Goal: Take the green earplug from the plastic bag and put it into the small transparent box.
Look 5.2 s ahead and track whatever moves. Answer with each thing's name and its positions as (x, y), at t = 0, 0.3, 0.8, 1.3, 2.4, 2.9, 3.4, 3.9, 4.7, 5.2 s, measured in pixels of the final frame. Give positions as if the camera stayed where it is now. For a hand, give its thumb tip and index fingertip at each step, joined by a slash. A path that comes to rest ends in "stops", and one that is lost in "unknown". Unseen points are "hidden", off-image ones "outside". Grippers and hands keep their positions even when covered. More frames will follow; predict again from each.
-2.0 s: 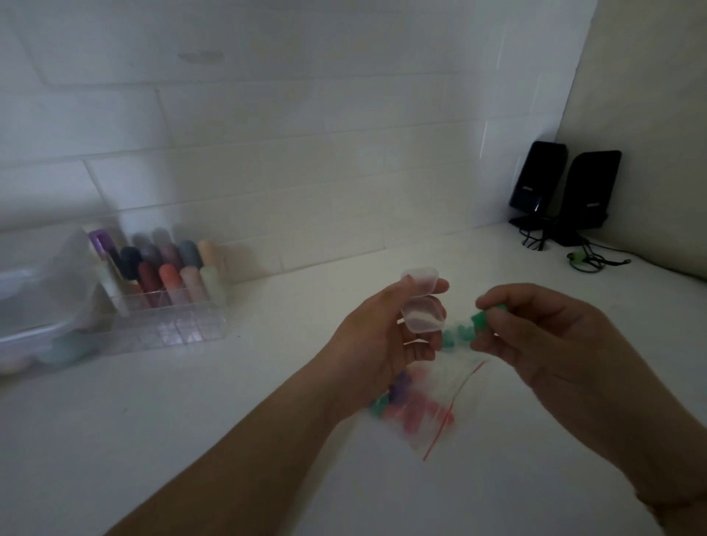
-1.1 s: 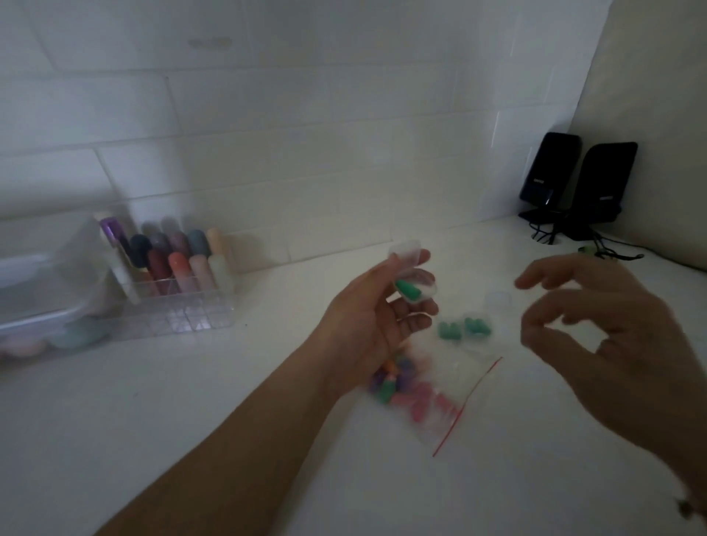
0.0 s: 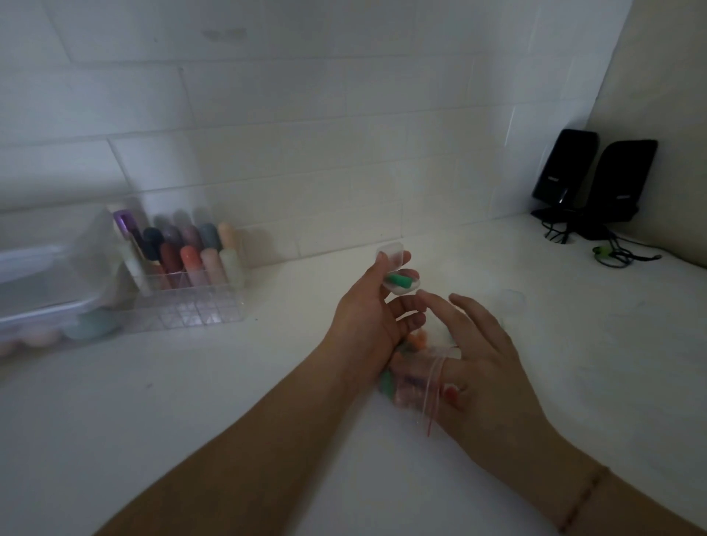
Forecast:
clear zip bag of colorful earplugs: (413, 381) (414, 384) (411, 388) (453, 410) stops
small transparent hinged box: (400, 277) (400, 277) (402, 278) (390, 274) (471, 310) (465, 312) (478, 331) (500, 313) (520, 329) (520, 329)
green foam earplug: (400, 281) (400, 280) (402, 281) (390, 277) (463, 317) (456, 317) (476, 315) (493, 314) (515, 328) (515, 328)
green foam earplug: (387, 385) (387, 385) (387, 399) (471, 397) (510, 294) (478, 317) (495, 315) (507, 314) (527, 332) (527, 332)
left hand: (388, 254)/(418, 261) (386, 252)/(417, 259) (388, 253)/(415, 258) (376, 249)/(407, 253) (458, 282)/(495, 279) (451, 273)/(501, 284) (476, 325)/(483, 248) (517, 330)/(510, 288) (534, 282)/(525, 271) (553, 267)/(533, 262)
right hand: (397, 385)/(386, 367) (394, 389)/(387, 380) (385, 407)/(382, 391) (460, 415)/(459, 392) (515, 315)/(513, 280) (488, 320)/(479, 310) (484, 321)/(478, 349) (569, 255)/(562, 278) outside (638, 252)/(643, 239)

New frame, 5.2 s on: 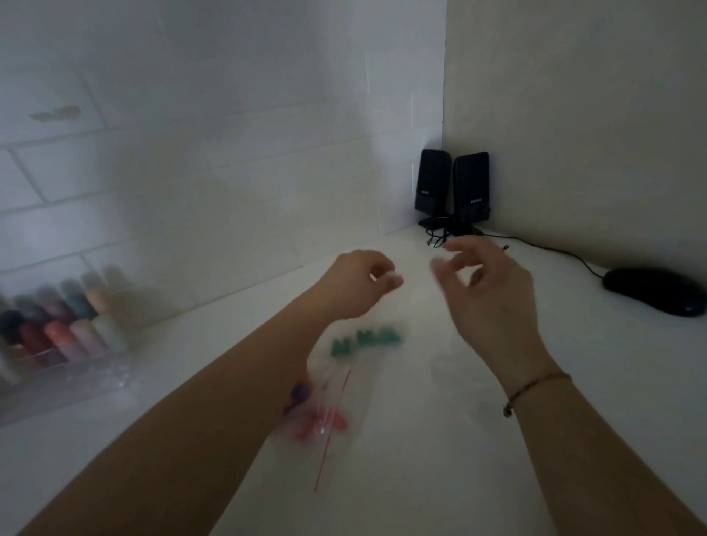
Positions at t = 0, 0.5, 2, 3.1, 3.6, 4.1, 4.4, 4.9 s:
clear zip bag of colorful earplugs: (318, 418) (318, 418) (318, 418) (318, 418) (286, 399) (275, 379) (272, 389) (268, 388)
small transparent hinged box: (389, 276) (297, 330) (314, 337) (232, 308) (254, 336) (233, 324) (243, 328) (251, 328)
left hand: (402, 276)/(392, 273) (281, 323)/(321, 310) (322, 372)/(329, 333) (239, 315)/(247, 305) (282, 339)/(264, 346) (267, 341)/(244, 340) (265, 358)/(245, 344) (284, 352)/(260, 341)
right hand: (439, 257)/(444, 244) (309, 336)/(308, 308) (324, 326)/(323, 326) (309, 422)/(303, 419) (325, 394)/(329, 392) (323, 399)/(320, 380) (312, 408)/(308, 388) (312, 393)/(313, 384)

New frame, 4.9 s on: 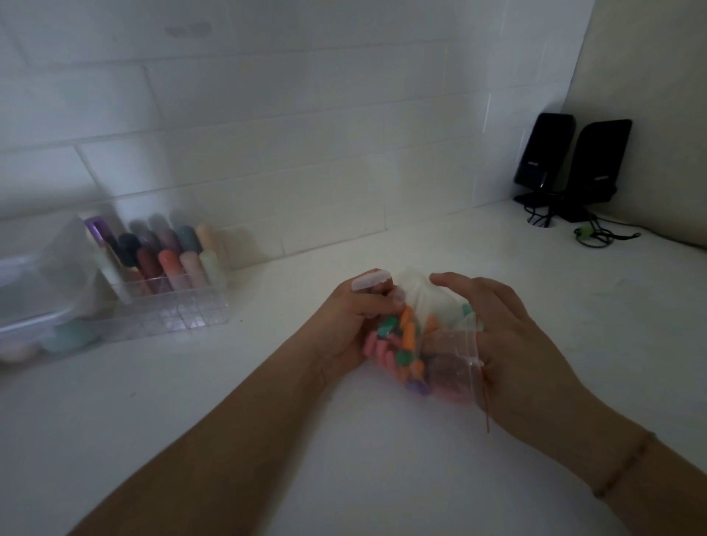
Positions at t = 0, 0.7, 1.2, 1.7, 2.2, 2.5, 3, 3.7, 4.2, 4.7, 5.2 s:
clear zip bag of colorful earplugs: (423, 348) (448, 379) (448, 379) (448, 379) (448, 379) (441, 374) (428, 368) (431, 368) (442, 368) (460, 384) (460, 384)
small transparent hinged box: (371, 283) (362, 275) (412, 300) (431, 309) (367, 279) (371, 286) (374, 290) (383, 293) (380, 293) (394, 285) (441, 299)
green foam earplug: (404, 357) (491, 364) (475, 285) (426, 326) (363, 288) (369, 295) (372, 297) (380, 301) (378, 301) (386, 296) (439, 313)
green foam earplug: hidden (420, 350) (420, 350) (420, 350) (420, 350) (420, 350) (420, 350) (437, 348) (448, 347) (522, 282) (466, 299)
left hand: (404, 313)/(381, 298) (394, 276)/(374, 290) (386, 239)/(430, 292) (402, 256)/(455, 309) (330, 231)/(381, 267) (337, 242)/(385, 275) (338, 246)/(384, 279) (348, 248)/(395, 284) (346, 248)/(391, 283) (356, 240)/(414, 274) (409, 257)/(462, 278)
right hand: (432, 360)/(430, 352) (502, 380)/(506, 366) (475, 319)/(476, 291) (439, 337)/(422, 326) (526, 405)/(495, 386) (468, 371)/(430, 354) (453, 367)/(435, 344) (428, 376)/(429, 344) (443, 360)/(430, 341) (526, 315)/(521, 290) (451, 316)/(475, 305)

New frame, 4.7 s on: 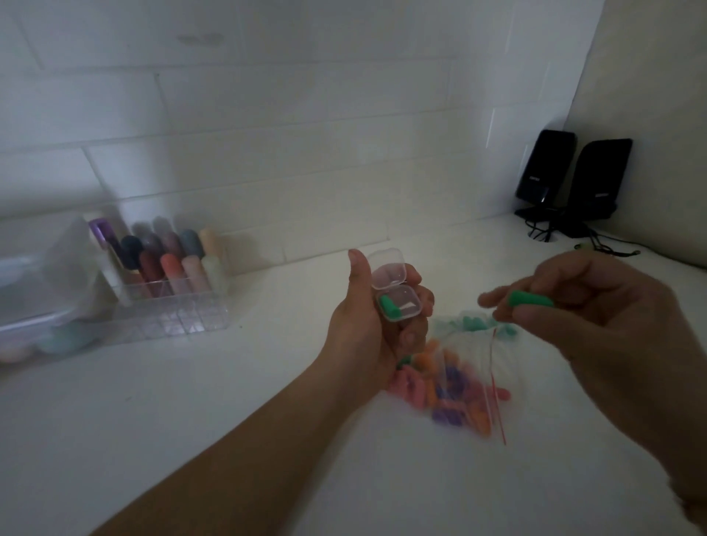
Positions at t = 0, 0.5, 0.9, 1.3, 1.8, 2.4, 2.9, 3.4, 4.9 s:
small transparent hinged box: (397, 296) (445, 312) (452, 319) (470, 326) (492, 305) (544, 324) hidden hidden (550, 332)
small transparent hinged box: hidden hidden hidden hidden hidden (585, 382) (585, 382) (493, 326) (467, 318)
green foam earplug: (389, 307) (442, 325) (445, 330) (456, 326) (474, 307) (537, 324) hidden hidden hidden
green foam earplug: (529, 300) (471, 314) (465, 326) (473, 321) (497, 304) hidden hidden hidden hidden
left hand: (360, 250)/(417, 286) (414, 268)/(465, 291) (432, 281)/(469, 296) (467, 330)/(482, 256) (487, 321)/(478, 279) (544, 330)/(530, 310) (599, 399)/(609, 362) (503, 361)/(511, 300) (468, 300)/(487, 292)
right hand: (531, 332)/(525, 306) (455, 330)/(479, 319) (473, 318)/(473, 314) (465, 321)/(461, 296) (491, 304)/(509, 312) outside outside (553, 304)/(540, 297) (481, 328)/(478, 299)

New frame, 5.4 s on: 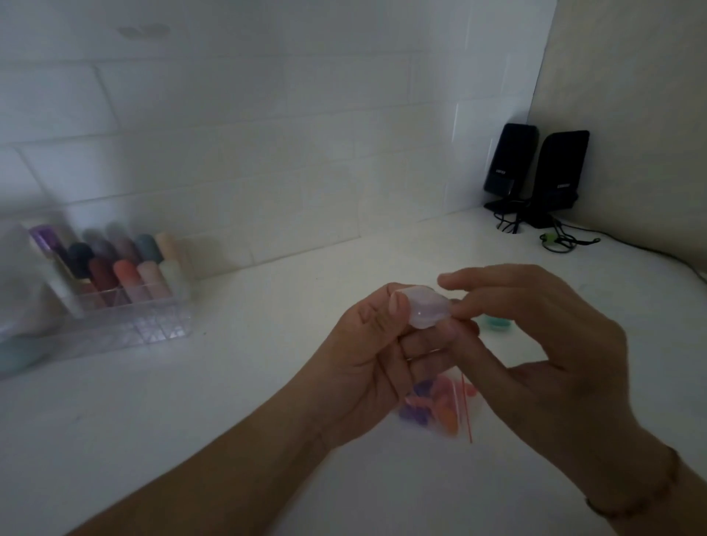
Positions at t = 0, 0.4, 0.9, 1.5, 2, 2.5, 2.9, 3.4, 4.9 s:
clear zip bag of colorful earplugs: (439, 404) (439, 404) (439, 404) (439, 404) (408, 392) (411, 386) (413, 390) (426, 396) (426, 396)
small transparent hinged box: (424, 306) (418, 309) (423, 315) (336, 310) (359, 323) (366, 327) (365, 326) (350, 305) (345, 293)
green foam earplug: hidden hidden hidden hidden hidden hidden hidden (488, 338) (348, 302)
left hand: (418, 301)/(449, 299) (422, 306)/(433, 305) (448, 347)/(451, 312) (363, 345)/(349, 327) (371, 361)/(370, 337) (385, 369)/(387, 343) (380, 370)/(386, 341) (384, 326)/(366, 323) (363, 296)/(358, 284)
right hand: (449, 312)/(458, 313) (451, 311)/(450, 319) (461, 301)/(447, 280) (463, 371)/(455, 366) (416, 382)/(392, 373) (407, 384)/(398, 347) (408, 386)/(400, 346) (495, 358)/(481, 327) (480, 363)/(471, 365)

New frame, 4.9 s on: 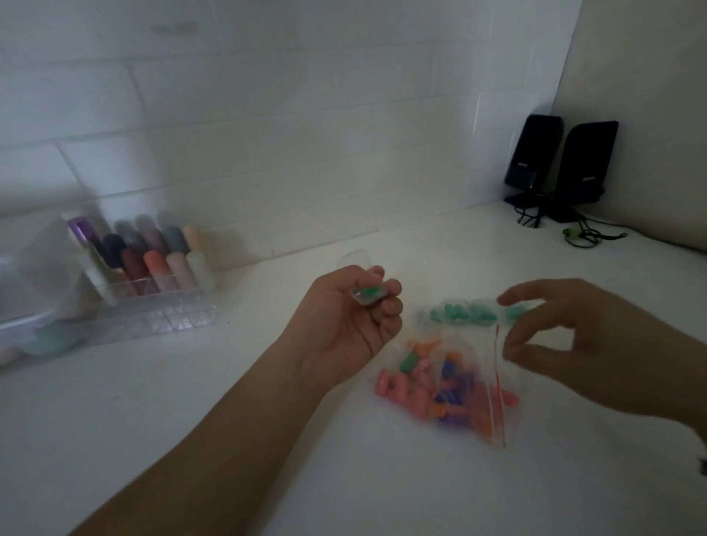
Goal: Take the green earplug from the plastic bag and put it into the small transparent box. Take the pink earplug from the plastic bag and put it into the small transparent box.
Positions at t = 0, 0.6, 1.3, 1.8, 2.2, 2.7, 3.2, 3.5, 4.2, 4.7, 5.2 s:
clear zip bag of colorful earplugs: (447, 387) (429, 381) (418, 378) (435, 382) (453, 393) stops
small transparent hinged box: (366, 285) (367, 305) (373, 310) (377, 313) (388, 296) (426, 317) (432, 319) (433, 309) (458, 298) (502, 277) (546, 300)
green foam earplug: (370, 293) (371, 314) (375, 320) (377, 322) (381, 305) (416, 325) (422, 327) (423, 314) (447, 298) (495, 276) (541, 298)
green foam earplug: (409, 362) (409, 362) (409, 362) (435, 356) (522, 282) (450, 295) (438, 319) (438, 307) (472, 296) (538, 276) (585, 300)
left hand: (385, 287)/(380, 275) (388, 314)/(382, 295) (392, 320)/(388, 299) (391, 324)/(388, 304) (381, 254)/(407, 282) (411, 262)/(455, 302) (430, 268)/(464, 299) (427, 293)/(449, 287) (467, 326)/(457, 282) (502, 301)/(506, 266) (560, 319)/(548, 289)
right hand: (503, 355)/(493, 357) (419, 376)/(401, 351) (415, 368)/(411, 338) (438, 365)/(435, 353) (517, 303)/(530, 294) (455, 315)/(462, 309) (441, 339)/(438, 318) (477, 292)/(466, 278) (464, 303)/(459, 282) (702, 205)/(692, 211) outside

